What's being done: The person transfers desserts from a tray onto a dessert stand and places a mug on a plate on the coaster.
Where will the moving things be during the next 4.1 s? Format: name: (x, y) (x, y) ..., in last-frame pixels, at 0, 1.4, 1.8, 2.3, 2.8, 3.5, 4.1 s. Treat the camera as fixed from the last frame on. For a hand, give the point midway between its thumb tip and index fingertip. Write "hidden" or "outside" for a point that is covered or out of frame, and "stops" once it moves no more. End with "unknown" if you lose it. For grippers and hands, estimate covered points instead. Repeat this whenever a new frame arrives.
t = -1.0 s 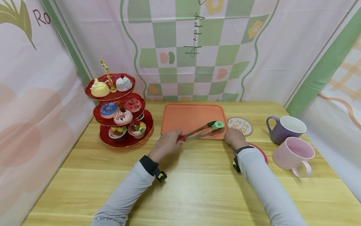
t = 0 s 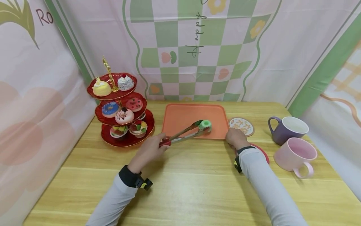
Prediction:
metal tongs with red handle: (184, 134) (159, 134) (149, 131) (135, 124) (123, 121) (100, 119) (85, 123)
small green ring cake: (205, 126) (184, 120) (176, 113) (163, 100) (153, 90) (130, 81) (114, 83)
left hand: (175, 145) (147, 149) (138, 146) (123, 142) (111, 141) (89, 145) (73, 150)

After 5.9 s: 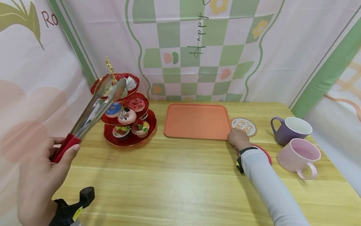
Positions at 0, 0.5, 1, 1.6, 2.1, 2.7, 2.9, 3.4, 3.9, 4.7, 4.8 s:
metal tongs with red handle: (90, 118) (107, 117) (122, 119) (138, 122) (149, 121) (158, 121) (163, 122) (172, 122) (179, 124) stops
left hand: (77, 145) (92, 142) (108, 140) (126, 138) (139, 136) (151, 134) (155, 133) (165, 132) (175, 131) (178, 133) (178, 132)

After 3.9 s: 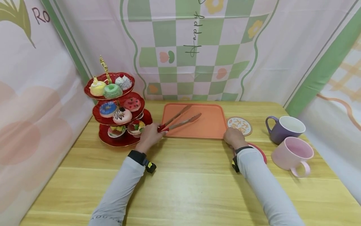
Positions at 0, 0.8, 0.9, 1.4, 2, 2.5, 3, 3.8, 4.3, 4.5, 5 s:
round red-rimmed printed coaster: (259, 153) (259, 153) (259, 153) (259, 153) (259, 153) (259, 153) (259, 153) (259, 153) (250, 157) (249, 155) (244, 152)
left hand: (171, 131) (174, 132) (174, 132) (174, 133) (174, 134) (175, 132) (173, 135) (183, 163) (183, 169) (182, 169) (181, 166)
right hand: (234, 138) (234, 137) (234, 137) (234, 138) (234, 138) (234, 138) (238, 139) (256, 146) (258, 146) (256, 144) (251, 141)

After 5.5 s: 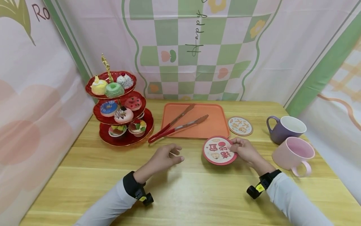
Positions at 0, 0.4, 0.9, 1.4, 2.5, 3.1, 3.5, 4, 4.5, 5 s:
round red-rimmed printed coaster: (220, 151) (203, 156) (198, 159) (184, 157) (133, 163) (110, 164) stops
left hand: (189, 155) (195, 154) (192, 155) (178, 152) (129, 158) (107, 159) (107, 160) stops
right hand: (235, 146) (219, 151) (213, 156) (215, 155) (235, 159) (239, 160) (238, 160) (239, 159) (264, 153) (315, 155)

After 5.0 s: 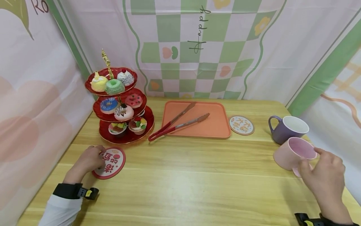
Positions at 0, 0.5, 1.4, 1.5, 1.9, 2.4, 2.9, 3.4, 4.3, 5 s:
pink mug: (295, 154) (295, 154) (295, 153) (294, 153) (290, 149) (268, 148) (254, 149) (237, 148) (214, 151) (201, 153)
left hand: (109, 160) (109, 160) (108, 159) (108, 159) (109, 159) (109, 159) (129, 151) (156, 149) (182, 150) (196, 151)
right hand: (318, 156) (316, 165) (311, 167) (312, 167) (309, 165) (291, 162) (276, 161) (260, 158) (235, 158) (222, 161)

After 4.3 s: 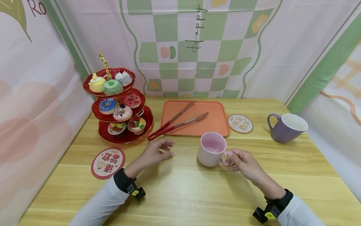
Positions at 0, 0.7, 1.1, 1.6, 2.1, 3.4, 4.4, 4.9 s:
pink mug: (212, 149) (199, 151) (194, 152) (192, 152) (187, 151) (150, 148) (110, 149) (103, 153)
left hand: (180, 149) (195, 150) (198, 153) (195, 153) (191, 152) (154, 147) (113, 149) (106, 152)
right hand: (233, 156) (220, 159) (215, 161) (212, 160) (211, 156) (227, 165) (229, 167) (228, 168)

